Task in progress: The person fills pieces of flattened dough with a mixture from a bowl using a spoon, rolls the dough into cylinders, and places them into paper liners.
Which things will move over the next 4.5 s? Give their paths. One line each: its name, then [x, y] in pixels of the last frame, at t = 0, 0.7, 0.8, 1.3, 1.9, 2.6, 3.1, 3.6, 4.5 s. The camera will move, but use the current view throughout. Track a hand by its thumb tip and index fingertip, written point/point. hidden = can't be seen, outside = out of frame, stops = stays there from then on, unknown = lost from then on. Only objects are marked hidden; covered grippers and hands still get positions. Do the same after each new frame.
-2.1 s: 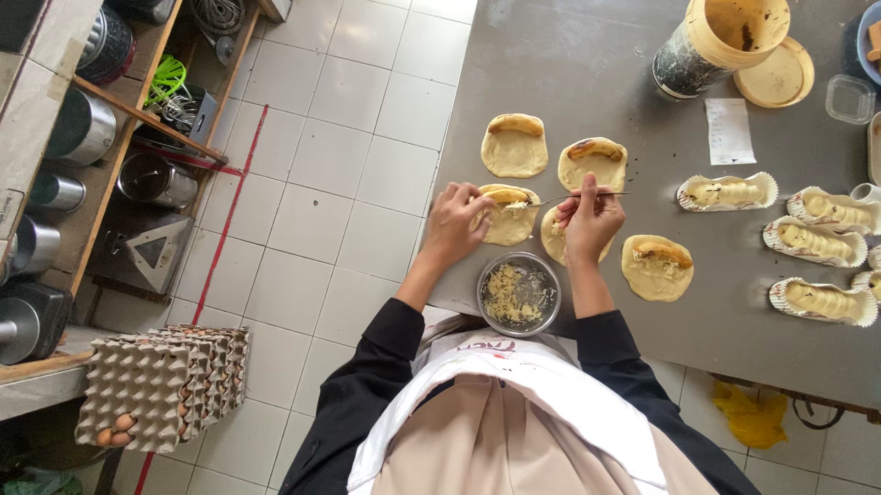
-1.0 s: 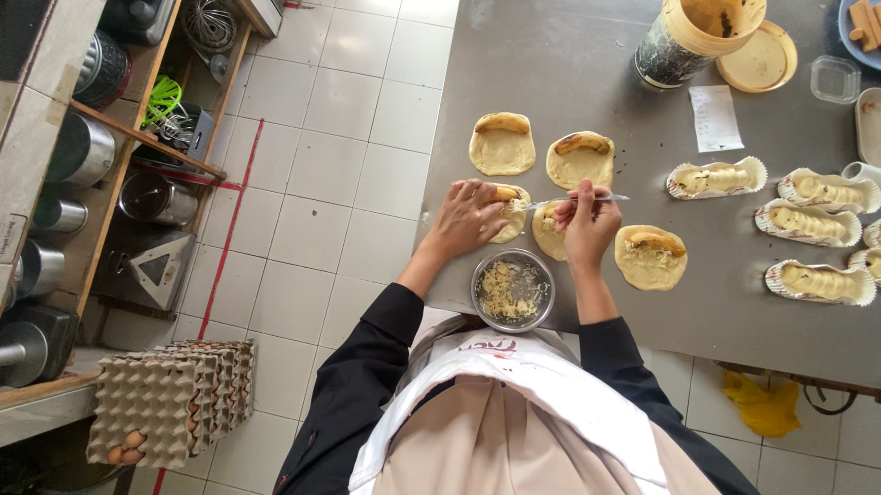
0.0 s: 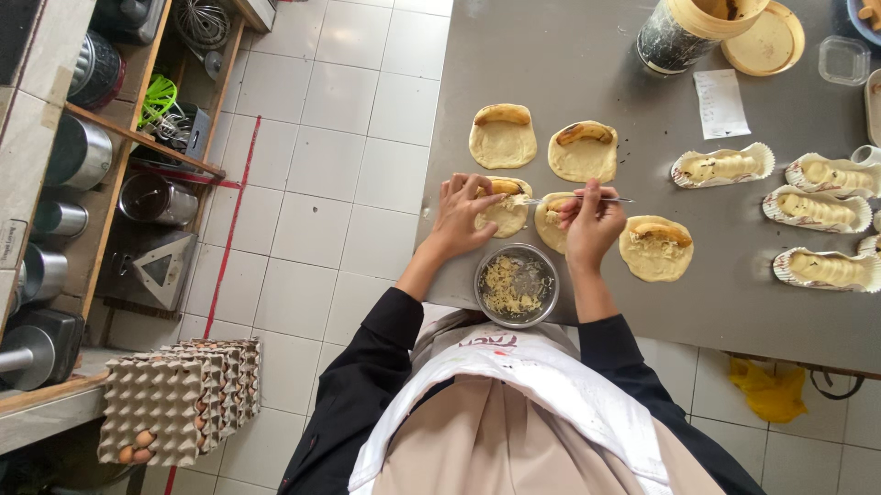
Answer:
metal fork: [571, 201] [607, 225] [593, 249] [577, 263] [583, 275] [621, 121] [557, 145] [556, 140] [620, 62]
small steel bowl: [516, 285] [516, 285] [516, 285] [511, 284] [534, 235] [542, 71] [550, 57] stops
left hand: [491, 225]/[501, 196] [459, 223]/[454, 216] [472, 243]/[467, 236] [486, 253]/[488, 245] [506, 214]/[509, 207] [503, 60]/[502, 61] [492, 133]/[490, 130] [485, 158]/[483, 151] [514, 114]/[507, 101]
right hand: [594, 180]/[579, 195] [634, 215]/[607, 227] [621, 240]/[597, 248] [582, 260]/[565, 264] [602, 271]/[582, 276] [643, 114]/[622, 115] [573, 131]/[554, 141] [566, 119]/[554, 135] [625, 48]/[607, 62]

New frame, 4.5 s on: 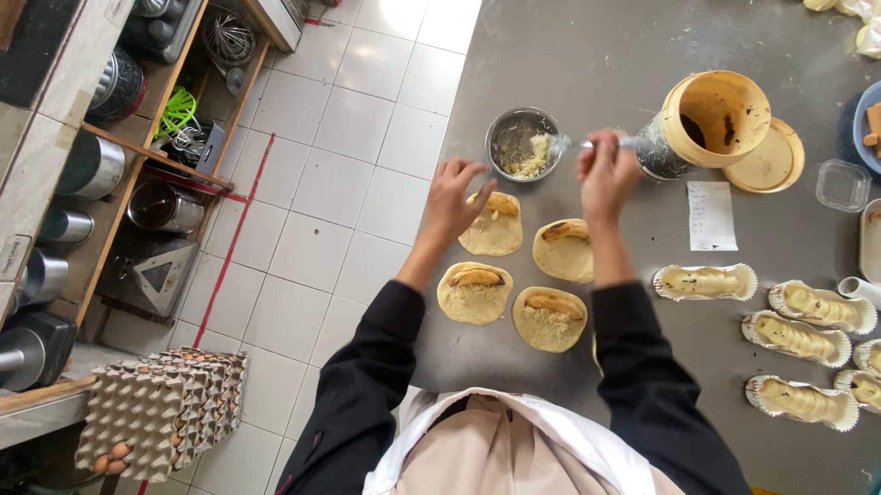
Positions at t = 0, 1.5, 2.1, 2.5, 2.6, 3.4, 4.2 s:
metal fork: [599, 144] [563, 167] [534, 218] [531, 211] [531, 213] [547, 227] [546, 224]
left hand: [493, 183]/[486, 170] [499, 203]/[498, 171] [462, 247]/[465, 216] [459, 240]/[462, 220] [461, 240]/[464, 220] [480, 244]/[493, 215] [482, 237]/[489, 211]
right hand: [604, 133]/[586, 143] [590, 156]/[570, 165] [536, 203]/[528, 214] [537, 193]/[528, 207] [540, 193]/[531, 206] [558, 210]/[547, 220] [549, 216]/[538, 223]

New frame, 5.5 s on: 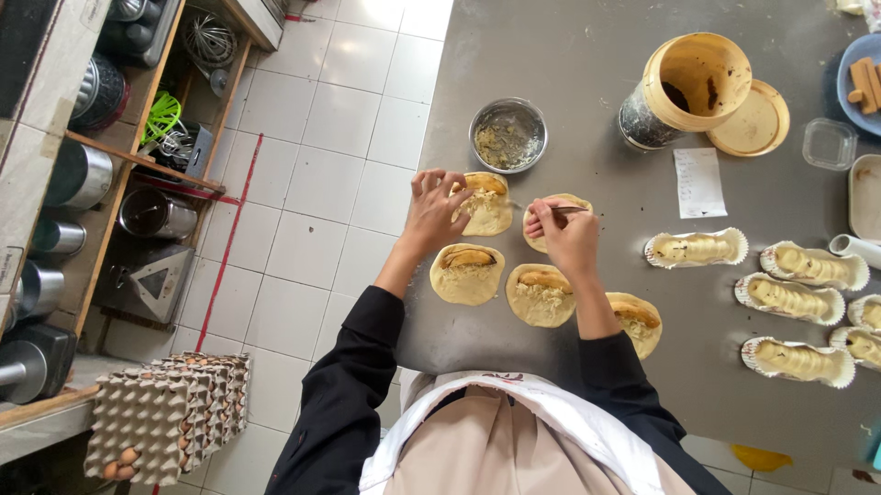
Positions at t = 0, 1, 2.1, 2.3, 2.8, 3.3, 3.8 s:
metal fork: [540, 209] [587, 185] [657, 232] [653, 226] [633, 209] [639, 218] [621, 218]
small steel bowl: [508, 135] [506, 141] [494, 134] [511, 148] [589, 189] [601, 204] [612, 199]
left hand: [464, 214]/[469, 196] [478, 123]/[490, 128] [475, 99]/[468, 81] [484, 124]/[481, 76] [554, 153]/[581, 132] [571, 166]/[601, 147] [576, 161]/[600, 142]
right hand: [538, 200]/[531, 207] [618, 179]/[589, 182] [701, 236]/[665, 231] [681, 230]/[649, 220] [628, 198]/[612, 193] [637, 235]/[624, 217] [619, 228]/[609, 210]

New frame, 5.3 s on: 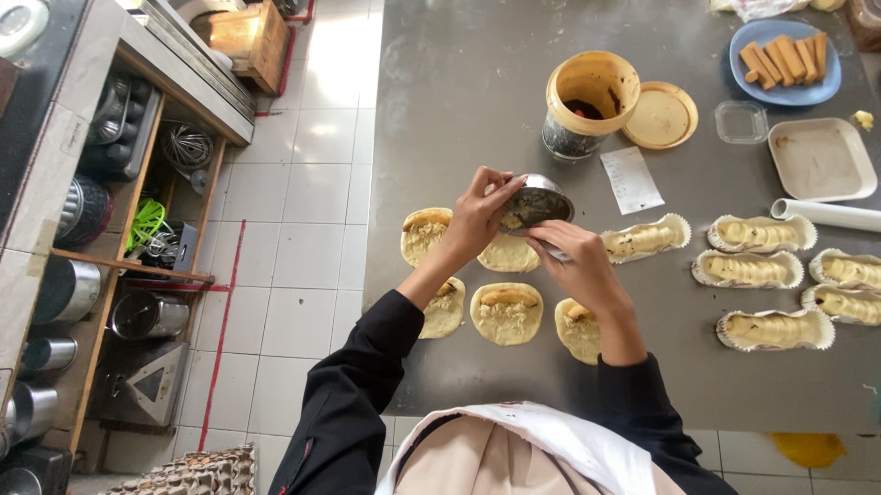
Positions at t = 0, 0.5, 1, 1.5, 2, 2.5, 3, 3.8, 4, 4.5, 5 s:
metal fork: [544, 245] [537, 245] [531, 244] [534, 251] [561, 265] [528, 235] [534, 225] [513, 217] [525, 217] [541, 203] [513, 163]
small steel bowl: [533, 205] [535, 212] [533, 214] [530, 209] [488, 162] [477, 158] stops
left hand: [498, 204]/[524, 178] [506, 221]/[526, 202] [510, 226]/[526, 209] [506, 218]/[523, 201] [454, 159]/[459, 135] [469, 171]/[462, 153] [480, 218]/[484, 206] [455, 215]/[464, 205] [444, 218]/[452, 208] [353, 227]/[351, 215] [408, 219]/[402, 204]
right hand: [532, 245]/[529, 230] [535, 258]/[533, 247] [529, 269]/[523, 253] [532, 275]/[527, 257] [549, 269]/[541, 259] [520, 241]/[513, 234] [533, 233]/[528, 226] [507, 228]/[500, 220] [522, 228]/[516, 221] [534, 213]/[527, 208] [520, 158]/[513, 154]

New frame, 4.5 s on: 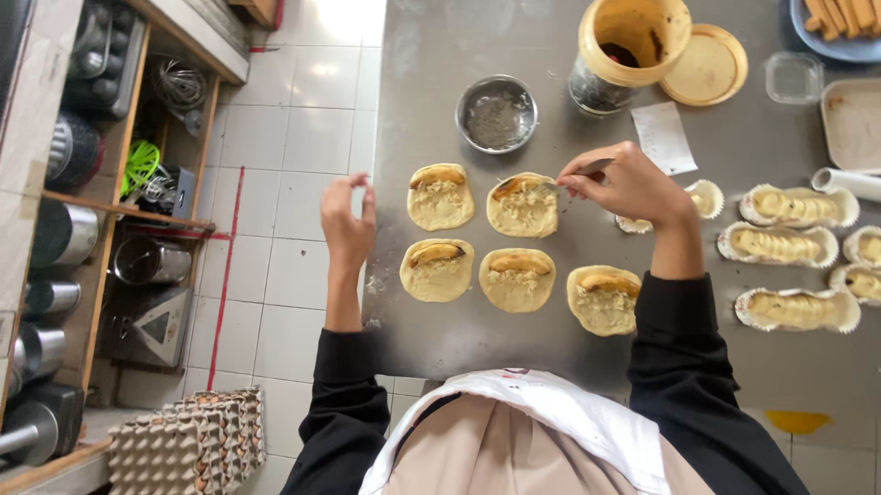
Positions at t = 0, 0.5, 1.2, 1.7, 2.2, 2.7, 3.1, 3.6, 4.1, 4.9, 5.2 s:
metal fork: [578, 173] [543, 123] [535, 113] stops
left hand: [366, 191]/[363, 177] [424, 183]/[418, 166] [514, 195]/[520, 170] [523, 199]/[525, 181] [524, 196]/[524, 177] [524, 242]/[524, 217] [525, 247]/[519, 224] [512, 239]/[516, 227] [436, 194]/[442, 165] [432, 220]/[433, 207] [443, 235]/[431, 223]
right hand: [566, 184]/[558, 177] [549, 118]/[541, 112] [546, 188]/[533, 167] [540, 195]/[542, 182] [541, 192]/[539, 181] [543, 235]/[535, 218] [556, 229]/[550, 215] [533, 233]/[533, 224] [462, 193]/[447, 165] [466, 217]/[459, 209] [458, 239]/[454, 213]

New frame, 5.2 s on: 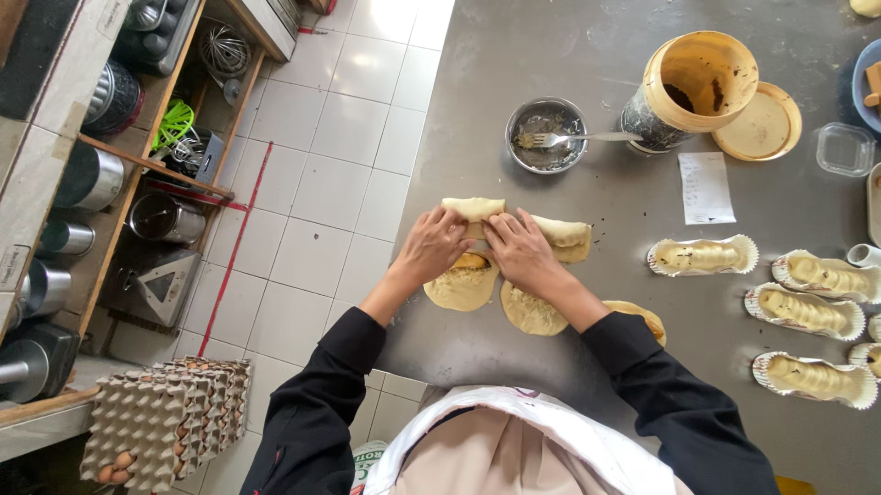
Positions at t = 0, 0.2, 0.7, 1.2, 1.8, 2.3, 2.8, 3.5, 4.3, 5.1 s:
left hand: [471, 243]/[461, 229] [469, 240]/[471, 223] [465, 237]/[469, 215] [478, 264]/[484, 224] [431, 243]/[431, 231] [445, 245]/[445, 242] [448, 273]/[455, 258] [470, 289]/[457, 275] [541, 283]/[535, 271] [538, 338]/[543, 306]
right hand: [486, 250]/[486, 223] [490, 244]/[486, 222] [491, 253]/[487, 214] [487, 253]/[494, 210] [496, 260]/[489, 246] [480, 250]/[482, 249] [472, 271]/[472, 259] [525, 288]/[528, 270] [553, 282]/[558, 273] [544, 334]/[549, 310]

